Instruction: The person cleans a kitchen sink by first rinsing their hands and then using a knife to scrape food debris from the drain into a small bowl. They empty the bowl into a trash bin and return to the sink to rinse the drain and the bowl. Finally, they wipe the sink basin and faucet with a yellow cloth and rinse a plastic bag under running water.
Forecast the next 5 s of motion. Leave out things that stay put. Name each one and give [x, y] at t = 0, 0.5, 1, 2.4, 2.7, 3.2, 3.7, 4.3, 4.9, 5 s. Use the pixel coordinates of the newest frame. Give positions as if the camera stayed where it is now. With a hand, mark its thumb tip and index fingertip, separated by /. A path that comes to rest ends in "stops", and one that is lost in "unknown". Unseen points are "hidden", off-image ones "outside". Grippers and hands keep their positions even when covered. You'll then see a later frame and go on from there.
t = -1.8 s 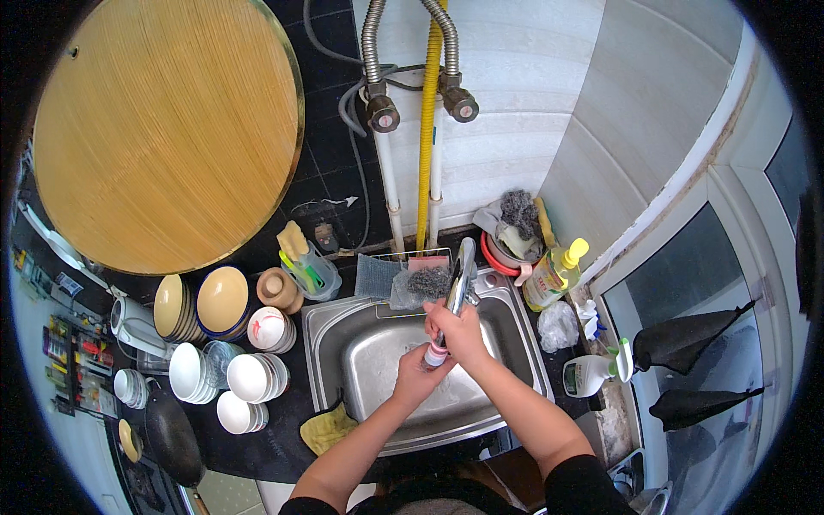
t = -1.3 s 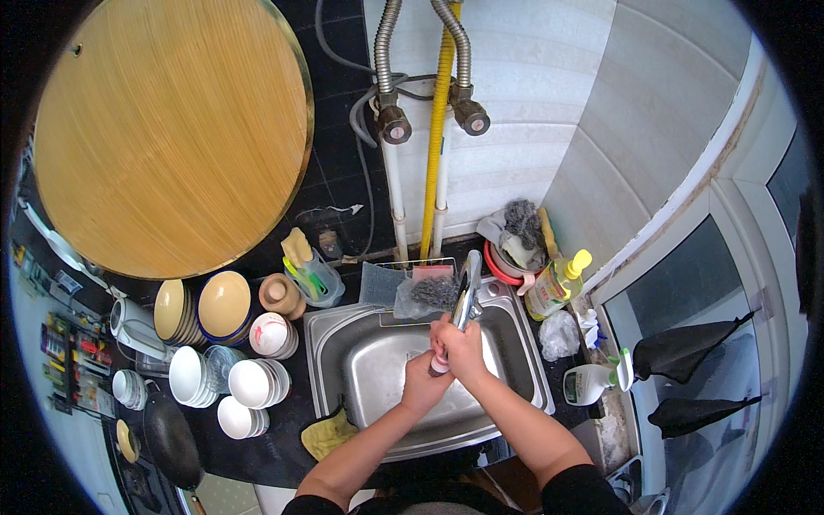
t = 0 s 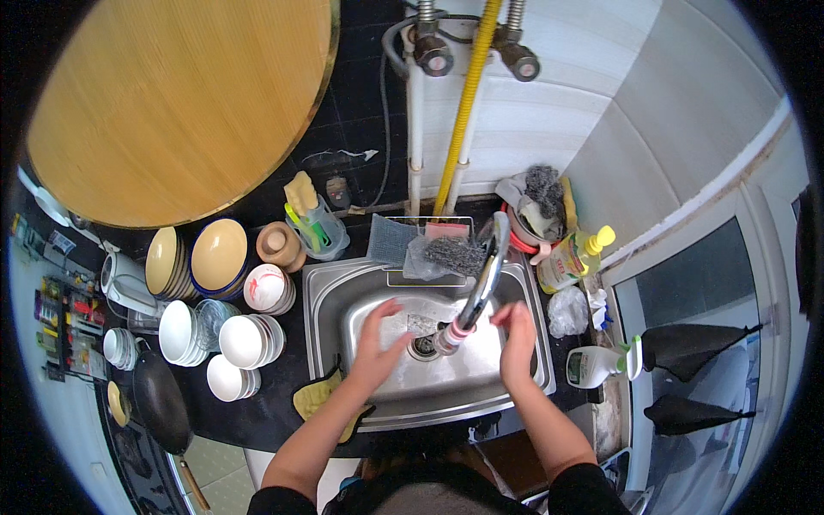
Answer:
metal scraper with black and yellow handle: [430, 327] [438, 330] [448, 354] [473, 330] stops
round metal drain strainer basket: [424, 346] [424, 346] [424, 346] [455, 343] [474, 346] [403, 365] stops
left hand: [413, 337]/[394, 303] [351, 390]/[349, 379] [355, 398]/[351, 390] [360, 407]/[353, 392] [362, 401]/[355, 387] [354, 401]/[348, 389] [352, 403]/[347, 392] [346, 398]/[342, 398] stops
right hand: [514, 307]/[496, 311] [458, 336]/[457, 328] [464, 366]/[467, 354] [462, 360]/[463, 357] [481, 363]/[481, 359] [405, 376]/[407, 374] [431, 343]/[431, 336] [417, 344]/[425, 346] [413, 377]/[401, 373] [416, 374]/[406, 368]

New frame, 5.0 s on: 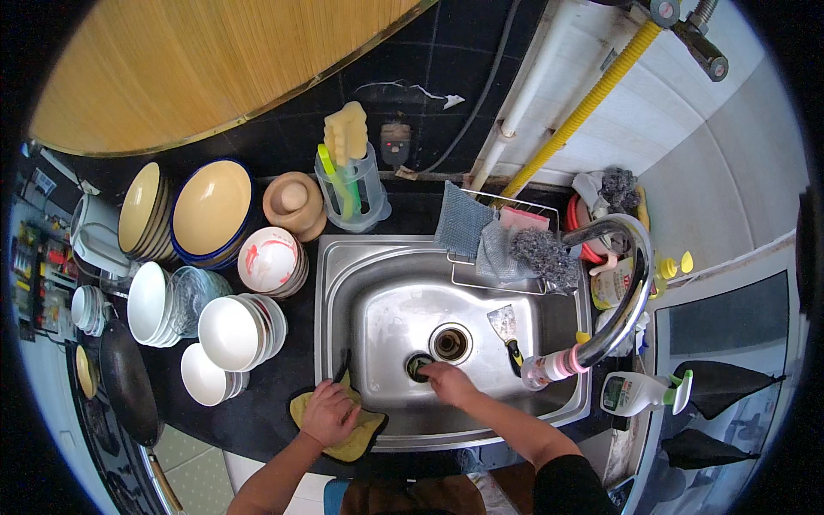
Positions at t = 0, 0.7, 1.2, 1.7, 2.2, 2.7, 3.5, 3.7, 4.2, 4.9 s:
round metal drain strainer basket: [420, 367] [420, 367] [420, 367] [420, 367] [420, 367] [431, 350] [437, 367] [406, 406] [236, 443] hidden
left hand: [357, 409]/[351, 408] [356, 408]/[349, 407] [356, 409]/[351, 407] [353, 410]/[347, 407] [357, 410]/[351, 407] [364, 410]/[356, 407] [381, 351]/[395, 350] [396, 346]/[419, 346] [242, 420]/[243, 407] unknown
right hand: [434, 379]/[422, 371] [446, 355]/[447, 348] [446, 362]/[446, 360] [444, 370]/[441, 364] [448, 376]/[445, 369] [441, 367]/[439, 367] [450, 386]/[450, 384] [428, 427]/[425, 424] [253, 487]/[242, 488] unknown

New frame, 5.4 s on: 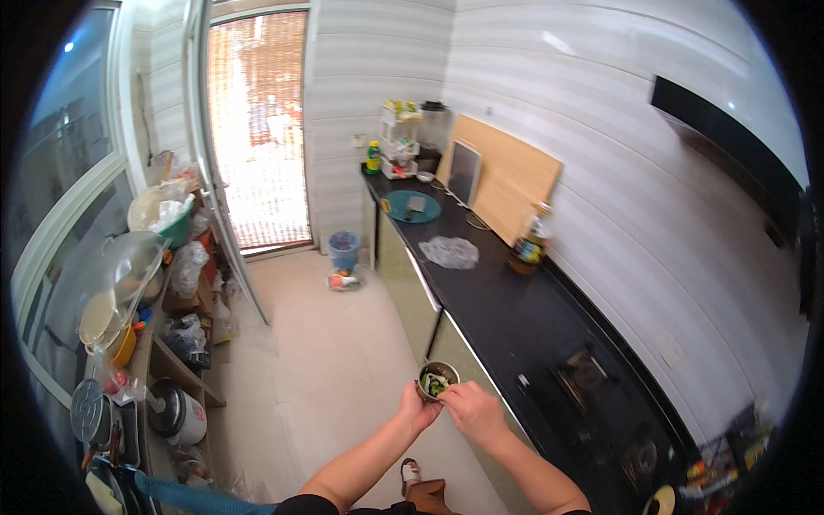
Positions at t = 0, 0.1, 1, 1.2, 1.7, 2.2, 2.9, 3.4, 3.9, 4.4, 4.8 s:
round metal drain strainer basket: [436, 381] [412, 354] [334, 221] [334, 201] [341, 211] [346, 259] [347, 270] stops
left hand: [422, 379]/[437, 371] [400, 356]/[414, 347] [326, 233]/[335, 229] [324, 225]/[333, 224] [325, 225]/[333, 227] [337, 255]/[340, 258] [340, 265]/[342, 258] [342, 265]/[344, 258] [343, 269]/[344, 262] [340, 266]/[341, 261] [346, 270]/[346, 266]
right hand: [452, 402]/[445, 396] [427, 375]/[421, 369] [337, 218]/[336, 216] [339, 207]/[338, 205] [343, 214]/[343, 213] [352, 261]/[353, 262] [354, 278]/[354, 281] stops

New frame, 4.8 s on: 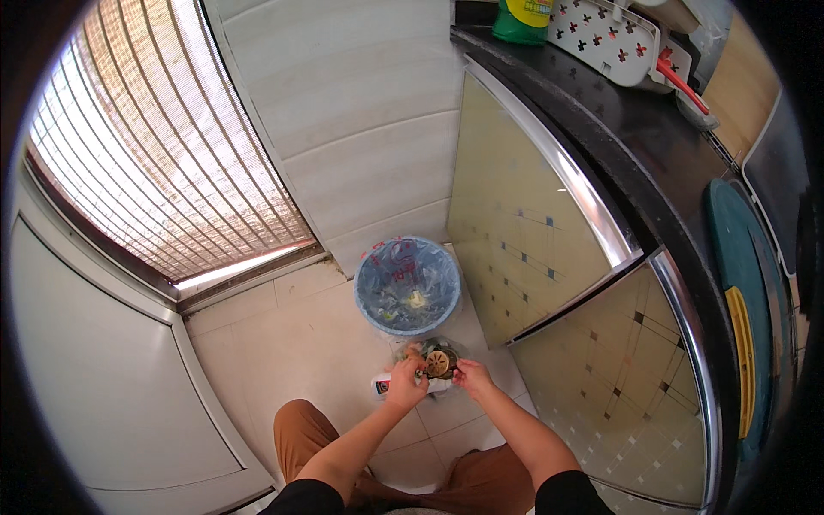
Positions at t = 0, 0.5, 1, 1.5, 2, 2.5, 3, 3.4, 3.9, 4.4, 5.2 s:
round metal drain strainer basket: [439, 362] [435, 365] [429, 371] [425, 372] [418, 366] [420, 361] [419, 359] [423, 360] [421, 358] stops
left hand: [425, 377]/[424, 366] [418, 372]/[414, 375] [418, 373]/[413, 376] [416, 375]/[408, 377] [409, 371]/[403, 372] [410, 369]/[405, 372] [406, 364]/[401, 368] [408, 364]/[403, 369] [409, 364]/[404, 370] [410, 365]/[406, 370] [413, 364]/[409, 366]
right hand: [457, 361]/[454, 359] [437, 379]/[437, 377] [446, 359]/[454, 349] [433, 367]/[436, 360] [435, 373]/[426, 359] [434, 381]/[426, 362] [424, 383]/[415, 363] [427, 382]/[417, 357] [430, 380]/[420, 358] [431, 377]/[426, 359] [431, 373]/[430, 356]

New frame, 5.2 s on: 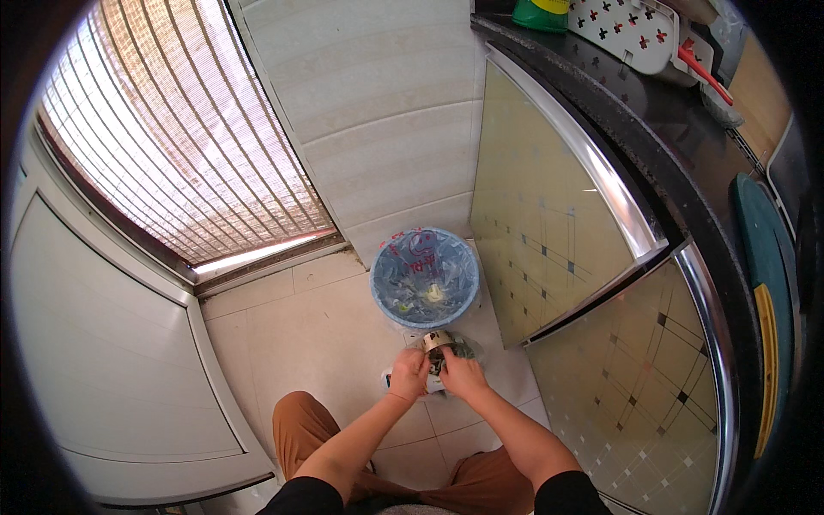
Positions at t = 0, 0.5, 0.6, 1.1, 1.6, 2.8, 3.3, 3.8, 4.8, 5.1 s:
round metal drain strainer basket: [439, 346] [440, 346] [440, 346] [441, 347] [435, 345] [438, 348] [432, 359] stops
left hand: [427, 357]/[423, 360] [430, 357]/[427, 358] [429, 357]/[426, 358] [428, 357]/[426, 356] [423, 355]/[421, 354] [425, 357]/[422, 361] [421, 372]/[418, 372] stops
right hand: [445, 369]/[445, 351] [446, 371]/[444, 355] [446, 366]/[445, 349] [445, 370]/[441, 352] [448, 378]/[442, 355] [440, 366]/[445, 369] [443, 357]/[442, 351] [453, 357]/[453, 350] [451, 358]/[452, 358] [451, 352]/[452, 350]

